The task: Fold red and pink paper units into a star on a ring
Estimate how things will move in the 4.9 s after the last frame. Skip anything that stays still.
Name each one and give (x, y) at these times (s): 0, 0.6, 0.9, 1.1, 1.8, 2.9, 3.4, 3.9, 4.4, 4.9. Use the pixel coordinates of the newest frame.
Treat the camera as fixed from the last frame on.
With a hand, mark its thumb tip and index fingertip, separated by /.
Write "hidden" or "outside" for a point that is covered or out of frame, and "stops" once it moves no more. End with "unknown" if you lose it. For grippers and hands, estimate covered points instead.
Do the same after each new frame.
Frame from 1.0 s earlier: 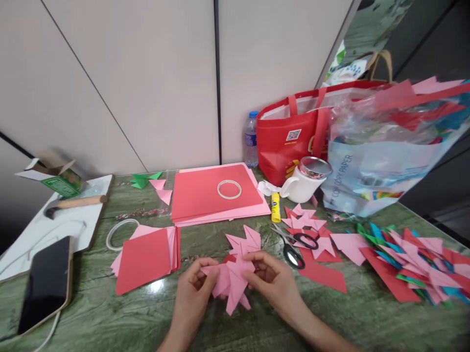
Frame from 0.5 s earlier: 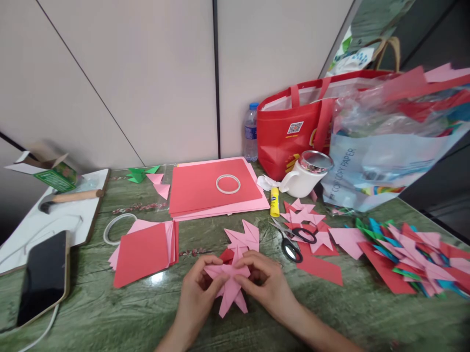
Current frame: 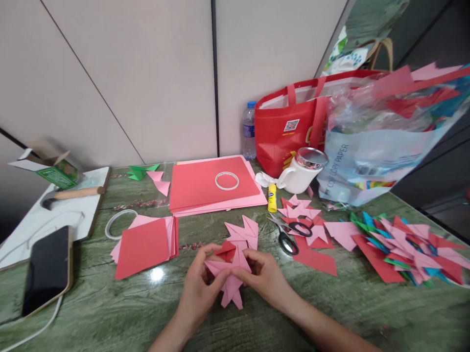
pink folded paper star assembly: (230, 277) (232, 278) (232, 279) (232, 280) (233, 285) (237, 287) (236, 286) (232, 277) (220, 266) (218, 263)
pink folded paper unit: (250, 228) (250, 228) (250, 228) (250, 228) (250, 228) (250, 228) (250, 228) (250, 228) (259, 233) (268, 235)
left hand: (231, 268)/(222, 249) (232, 270)/(223, 262) (233, 270)/(223, 260) (233, 271)/(223, 258) (232, 271)/(227, 252) (239, 278)/(235, 286) (243, 287)/(241, 287) (235, 276)/(234, 284) (224, 264)/(224, 264) (220, 261)/(219, 262)
right hand: (231, 269)/(239, 273) (232, 268)/(249, 278) (233, 269)/(244, 280) (233, 271)/(236, 277) (233, 276)/(234, 277) (235, 278)/(238, 279) (236, 278)/(241, 281) (251, 244)/(248, 250) (261, 235)/(257, 233) (270, 232)/(266, 220)

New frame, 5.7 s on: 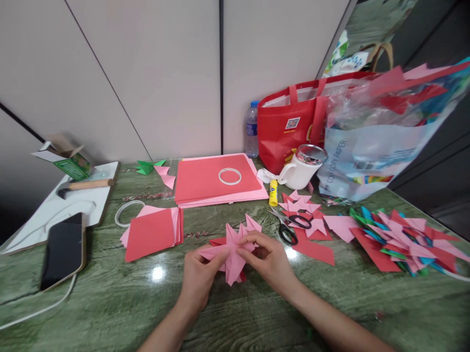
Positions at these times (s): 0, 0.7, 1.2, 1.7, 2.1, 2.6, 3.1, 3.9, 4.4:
right hand: (237, 249)/(237, 248) (242, 246)/(240, 244) (242, 245)/(245, 245) (242, 245)/(243, 238) (241, 246)/(245, 233) (241, 246)/(247, 235) (242, 245)/(247, 234) (241, 244)/(250, 229) (240, 245)/(241, 245)

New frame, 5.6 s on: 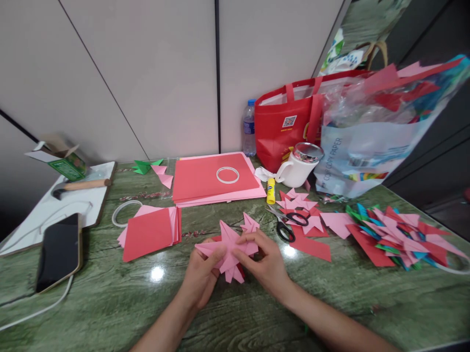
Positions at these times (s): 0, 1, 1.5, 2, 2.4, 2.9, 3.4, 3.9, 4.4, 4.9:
pink folded paper star assembly: (221, 249) (220, 250) (213, 246) (209, 243) (205, 240) (211, 244) stops
pink folded paper unit: (244, 249) (244, 248) (235, 241) (228, 235) (224, 231) (230, 238) (230, 233) stops
pink folded paper unit: (250, 224) (250, 224) (250, 224) (251, 233) (254, 226) (241, 235) (239, 243) (237, 246) (239, 247) (241, 244)
left hand: (227, 247)/(228, 244) (234, 252)/(233, 243) (224, 245)/(221, 243) (219, 242)/(214, 239) (214, 237)/(210, 236) (221, 242)/(219, 241) (219, 241)/(217, 240) (216, 237)/(212, 234) (216, 239)/(213, 236) (219, 240)/(215, 238)
right hand: (235, 249)/(238, 245) (236, 250)/(234, 249) (258, 230)/(250, 213) (253, 234)/(255, 227) (251, 229)/(255, 226) (239, 244)/(235, 228) (232, 253)/(234, 235) (238, 242)/(244, 238) (236, 244)/(237, 238) (238, 241)/(238, 243)

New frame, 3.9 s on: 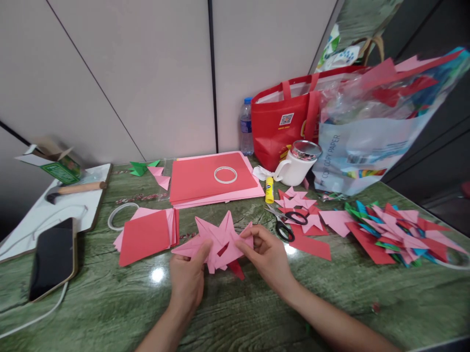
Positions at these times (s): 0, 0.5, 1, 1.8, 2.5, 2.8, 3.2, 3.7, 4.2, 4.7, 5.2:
pink folded paper unit: (235, 248) (237, 250) (238, 247) (237, 249) (239, 247) (240, 248) (241, 248) (240, 248) (242, 245) (243, 247) (246, 247)
left hand: (213, 240)/(209, 237) (214, 241)/(211, 239) (217, 243)/(212, 240) (217, 244)/(212, 239) (219, 245)/(216, 241) (223, 248)/(218, 245) (220, 247)/(217, 243) stops
right hand: (236, 244)/(243, 240) (234, 246)/(235, 240) (236, 244)/(236, 245) (237, 241)/(235, 245) (241, 240)/(238, 247) (238, 240)/(241, 240) (240, 241)/(252, 230) (238, 243)/(235, 239) (237, 246)/(234, 239) (231, 253)/(235, 238) (232, 251)/(235, 237)

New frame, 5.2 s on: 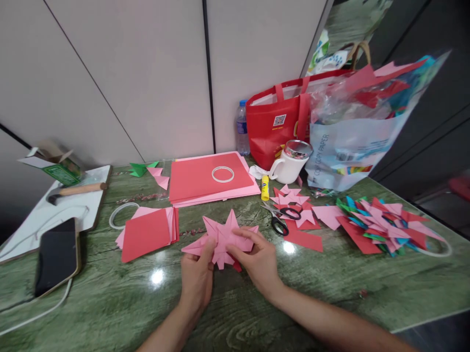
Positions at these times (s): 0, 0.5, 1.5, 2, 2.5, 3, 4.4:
pink folded paper star assembly: (210, 241) (208, 242) (176, 227) (180, 228) (181, 228) (182, 228) (188, 229)
pink folded paper unit: (231, 226) (229, 225) (194, 211) (199, 212) (200, 212) (203, 211) (210, 213)
pink folded paper unit: (242, 241) (241, 241) (208, 217) (215, 217) (218, 216) (220, 216) (225, 220)
red folded paper unit: (237, 266) (237, 266) (239, 279) (216, 241) (216, 236) stops
left hand: (218, 238)/(217, 236) (223, 244)/(215, 234) (189, 226)/(180, 226) (197, 231)/(186, 227) (195, 230)/(184, 226) (196, 230)/(186, 225) (203, 232)/(196, 225)
right hand: (229, 245)/(232, 232) (230, 245)/(231, 233) (235, 272)/(225, 258) (224, 242)/(235, 228) (221, 235)/(233, 232) (221, 235)/(226, 234) (225, 235)/(225, 228)

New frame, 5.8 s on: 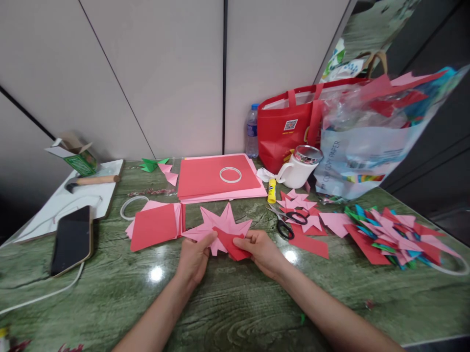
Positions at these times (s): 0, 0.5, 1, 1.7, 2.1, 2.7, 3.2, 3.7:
pink folded paper star assembly: (208, 228) (207, 228) (203, 225) (203, 225) (207, 231) (206, 226) (222, 244) (226, 247)
pink folded paper unit: (227, 217) (227, 218) (223, 215) (226, 214) (233, 219) (229, 217) (243, 244) (247, 258)
pink folded paper unit: (242, 226) (242, 228) (238, 224) (240, 224) (247, 229) (244, 228) (254, 261) (258, 275)
red folded paper unit: (232, 243) (232, 245) (230, 242) (231, 242) (235, 244) (234, 246) (243, 276) (243, 286)
left hand: (220, 230)/(214, 223) (219, 231)/(213, 224) (215, 228)/(208, 224) (217, 228)/(210, 224) (221, 232)/(215, 222) (219, 229)/(212, 222) (236, 249)/(235, 242) (237, 259)/(236, 255)
right hand: (232, 240)/(232, 246) (233, 241)/(230, 242) (238, 239)/(234, 226) (236, 240)/(234, 237) (235, 244)/(232, 235) (238, 238)/(235, 224) (245, 235)/(235, 234) (241, 244)/(233, 250)

